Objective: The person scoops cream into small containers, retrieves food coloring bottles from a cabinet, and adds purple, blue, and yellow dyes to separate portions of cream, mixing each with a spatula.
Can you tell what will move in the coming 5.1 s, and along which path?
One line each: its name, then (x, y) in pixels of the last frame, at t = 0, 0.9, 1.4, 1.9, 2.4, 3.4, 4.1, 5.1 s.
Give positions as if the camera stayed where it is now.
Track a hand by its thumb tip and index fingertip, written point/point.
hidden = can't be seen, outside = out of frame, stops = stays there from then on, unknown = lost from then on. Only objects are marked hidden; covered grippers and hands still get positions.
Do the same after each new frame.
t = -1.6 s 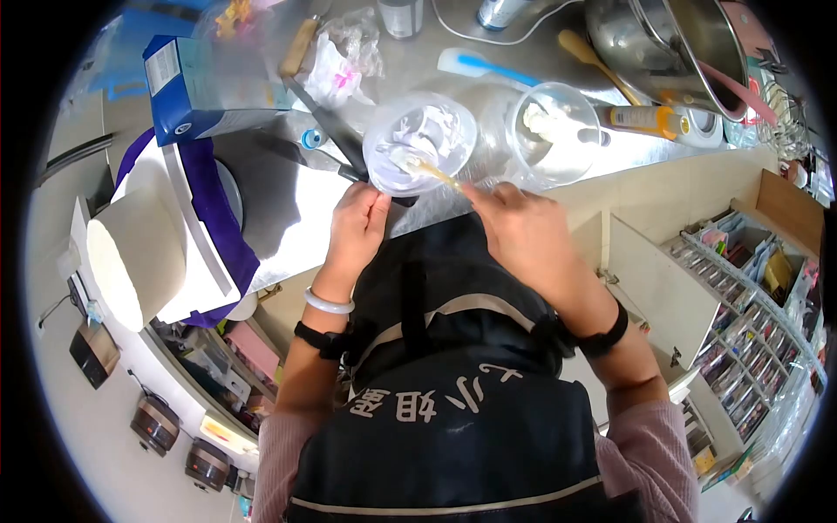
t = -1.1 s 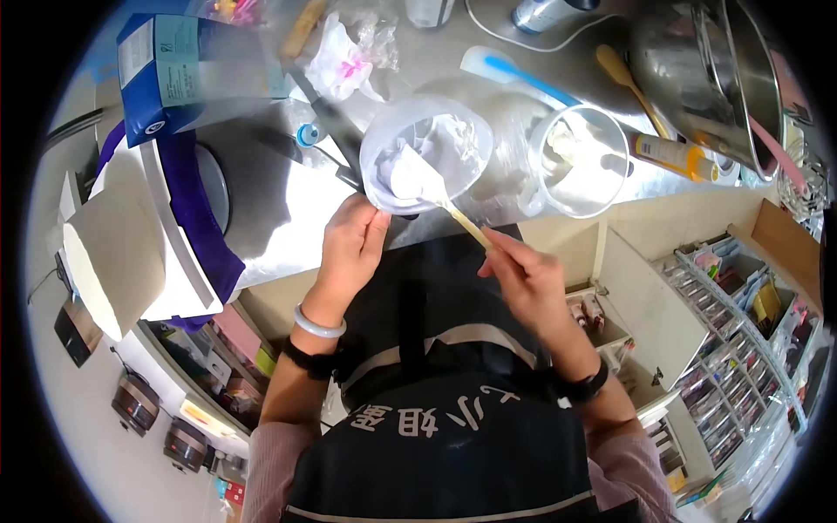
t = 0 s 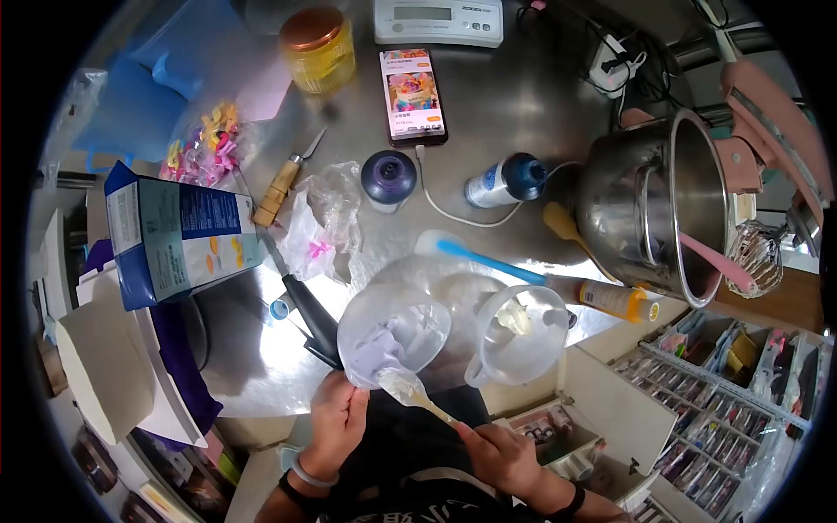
clear measuring cup with lavender cream: (394, 332) (399, 343) (398, 342) (396, 341) (375, 346) stops
pale yellow spatula with white head: (428, 404) (514, 383) (490, 388) (473, 358) (440, 350) (420, 332) stops
pink spatula: (713, 259) (713, 259) (713, 259) (713, 259) (713, 259) (690, 243) (697, 238) (711, 249)
left hand: (363, 383)/(365, 380) (358, 381)/(367, 386) (361, 385)/(365, 392) (352, 379)/(349, 374) (294, 331)/(284, 303) (294, 321)/(288, 296) (423, 324)/(422, 300) (285, 320)/(287, 290)
right hand: (473, 438)/(461, 423) (524, 440)/(528, 420) (511, 440)/(514, 422) (508, 418)/(503, 397) (477, 405)/(475, 390) (719, 260)/(729, 249) (723, 256)/(727, 256) (732, 295)/(735, 277)

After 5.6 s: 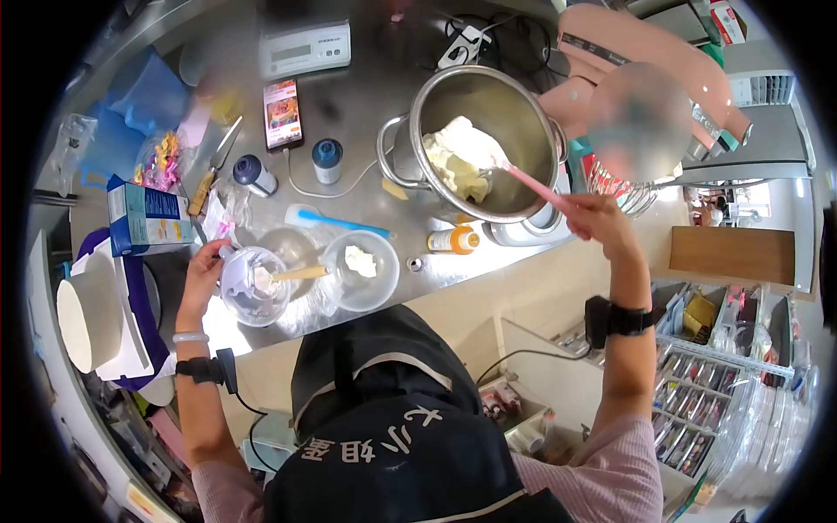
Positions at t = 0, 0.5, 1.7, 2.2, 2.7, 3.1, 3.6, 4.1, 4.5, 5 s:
clear measuring cup with lavender cream: (255, 285) (262, 287) (275, 289) stops
pale yellow spatula with white head: (290, 275) (290, 275) (290, 275) (295, 284) (300, 295) (314, 294) (313, 290) (283, 255) (301, 278) (301, 278)
pink spatula: (521, 177) (392, 309) (496, 191) stops
blue food coloring bottle: (327, 160) (327, 160) (327, 160) (336, 158) (183, 311) (254, 370) (249, 362) (239, 372) (247, 369) (257, 367)
left hand: (223, 260)/(227, 237) (226, 253)/(234, 245) (300, 207)/(284, 164) (346, 172)/(332, 134) (201, 323)/(184, 281) (240, 352)/(264, 347) (243, 355)/(259, 345) (232, 366)/(245, 351) (239, 362)/(252, 347) (252, 360)/(263, 345)
right hand: (565, 205)/(557, 203) (424, 343)/(420, 331) (426, 240)/(425, 222) (314, 317)/(308, 295) (313, 308)/(310, 294) (334, 309)/(324, 300) (324, 297)/(307, 283) (272, 246)/(265, 249) (320, 191)/(328, 180) (350, 225)/(356, 215)

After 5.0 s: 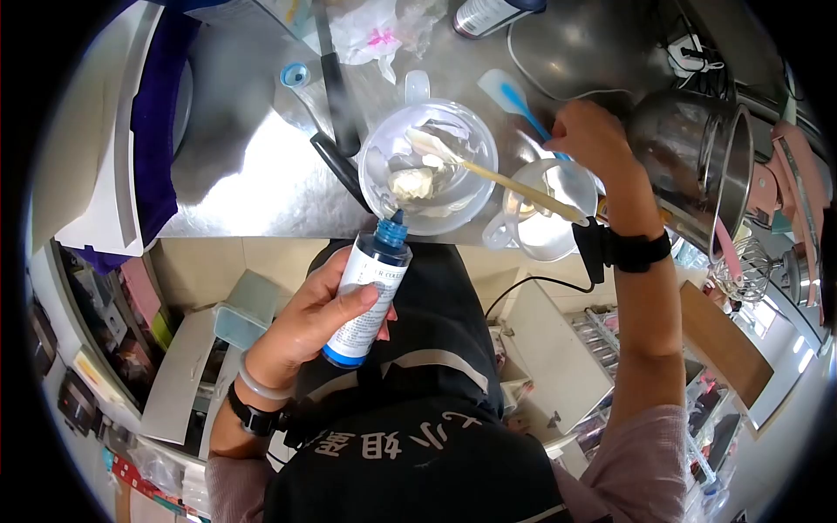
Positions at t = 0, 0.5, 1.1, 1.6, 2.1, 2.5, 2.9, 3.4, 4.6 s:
blue food coloring bottle: (368, 293) (371, 308) (364, 294) (366, 291) (368, 288) (367, 287) (366, 287) (406, 180) (606, 65)
blue spatula with translucent head: (523, 109) (556, 96) (465, 249) (461, 254) (458, 255) (457, 256) (456, 255) (473, 230) (507, 251)
left hand: (377, 287)/(389, 257) (381, 301)/(392, 273) (364, 300)/(377, 267) unknown
right hand: (553, 142)/(565, 136) (602, 135)/(601, 122) (523, 284)/(518, 260) (521, 284)/(515, 260) (520, 286)/(515, 260) (521, 286)/(515, 261) (520, 286)/(514, 260) (537, 286)/(536, 247) (567, 304)/(560, 279)

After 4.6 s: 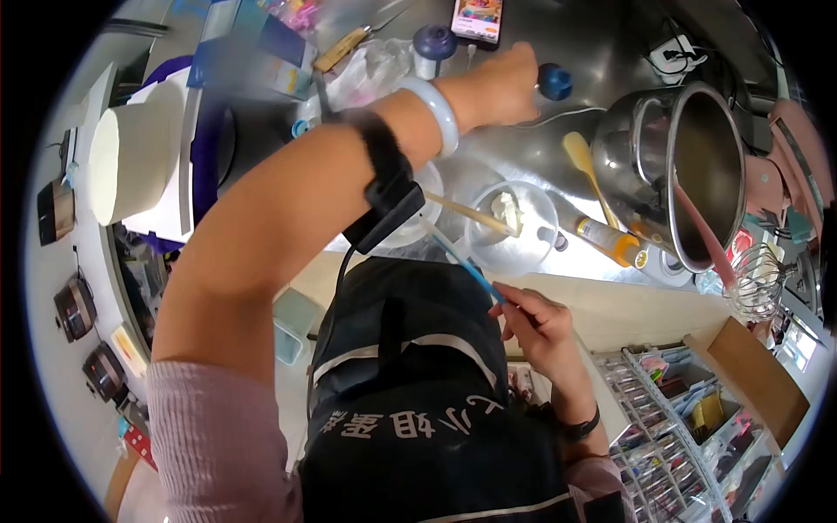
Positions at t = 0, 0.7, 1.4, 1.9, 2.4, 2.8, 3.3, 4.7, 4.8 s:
clear measuring cup with lavender cream: (418, 209) (400, 190) (400, 211) stops
pale yellow spatula with white head: (462, 209) (462, 209) (462, 209) (462, 209) (462, 209) (444, 222) (414, 166) (421, 200) (421, 200)
blue spatula with translucent head: (464, 263) (421, 238) (400, 270) (404, 272) (497, 204) (494, 189) (394, 91) (407, 243) (394, 242)
left hand: (533, 106)/(525, 59) (369, 128)/(396, 116) (334, 188)/(348, 173) (334, 194)/(348, 180) (339, 181)/(354, 168) (340, 181)/(359, 166) (344, 176)/(369, 165) (351, 177)/(374, 165) (351, 178)/(374, 165)
right hand: (507, 309)/(495, 284) (470, 286)/(459, 261) (448, 305)/(434, 284) (453, 287)/(438, 273) (485, 270)/(492, 244) (463, 249)/(480, 243) (422, 142)/(434, 126) (452, 269)/(436, 248) (447, 276)/(429, 255)

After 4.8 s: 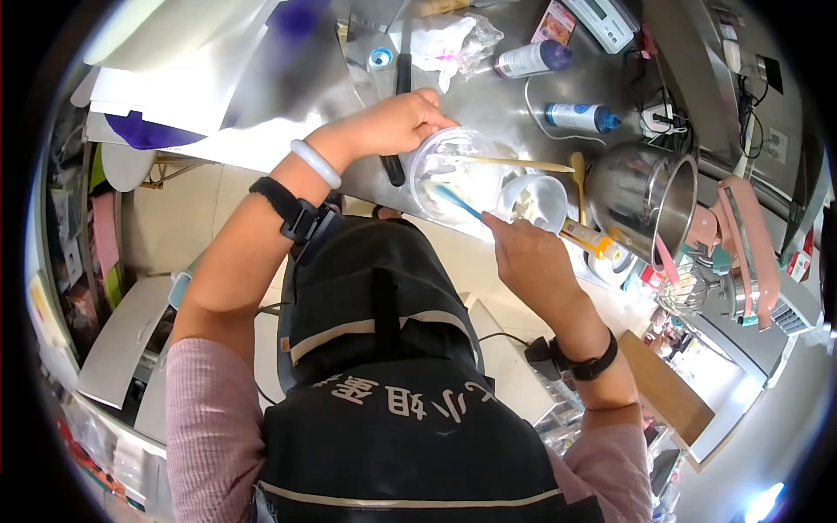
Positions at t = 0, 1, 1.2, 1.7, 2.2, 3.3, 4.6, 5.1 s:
blue spatula with translucent head: (458, 201) (480, 208) (474, 202) (487, 205) (492, 211) (505, 197) (503, 202) (500, 211)
blue cream carton: hidden outside outside outside outside (326, 196) (384, 254) (524, 312)
left hand: (430, 127)/(460, 124) (434, 128)/(459, 123) (436, 129)/(456, 126) (437, 128)/(461, 125) (421, 79)/(419, 56) (349, 244)/(273, 153) (375, 267)/(380, 218) (537, 334)/(524, 258)
right hand: (510, 241)/(493, 220) (528, 242)/(509, 217) (518, 242)/(507, 215) (523, 244)/(511, 219) (521, 238)/(516, 225) (539, 233)/(529, 218) (537, 245)/(529, 221) (514, 264)/(518, 234)

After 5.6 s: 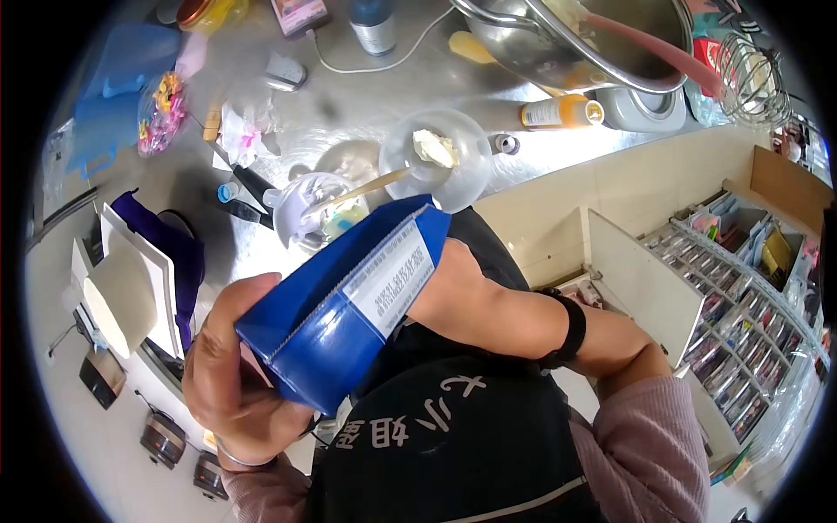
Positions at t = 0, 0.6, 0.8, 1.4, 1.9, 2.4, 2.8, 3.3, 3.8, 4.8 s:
blue spatula with translucent head: (348, 229) (349, 228) (350, 227) (339, 243) (341, 240) (336, 241) (330, 246) (331, 261) (335, 251) (360, 243)
blue cream carton: (345, 301) (329, 309) (266, 351) (105, 208) (126, 210) (126, 210) (126, 210) hidden hidden hidden
left hand: (346, 376)/(250, 271) (305, 352)/(235, 284) (228, 379)/(164, 323) (105, 213)/(93, 249) (147, 188)/(122, 225) (273, 196)/(277, 176) (269, 192)/(273, 177) (270, 199)/(273, 185) (277, 204)/(279, 189) (281, 206)/(286, 191)
right hand: (403, 281)/(398, 267) (398, 275)/(388, 260) (405, 264)/(391, 240) (392, 260)/(381, 240) (395, 254)/(378, 236) (378, 253)/(365, 237) (368, 256)/(353, 242) (360, 271)/(356, 261) (376, 261)/(360, 246) (389, 257)/(380, 242)

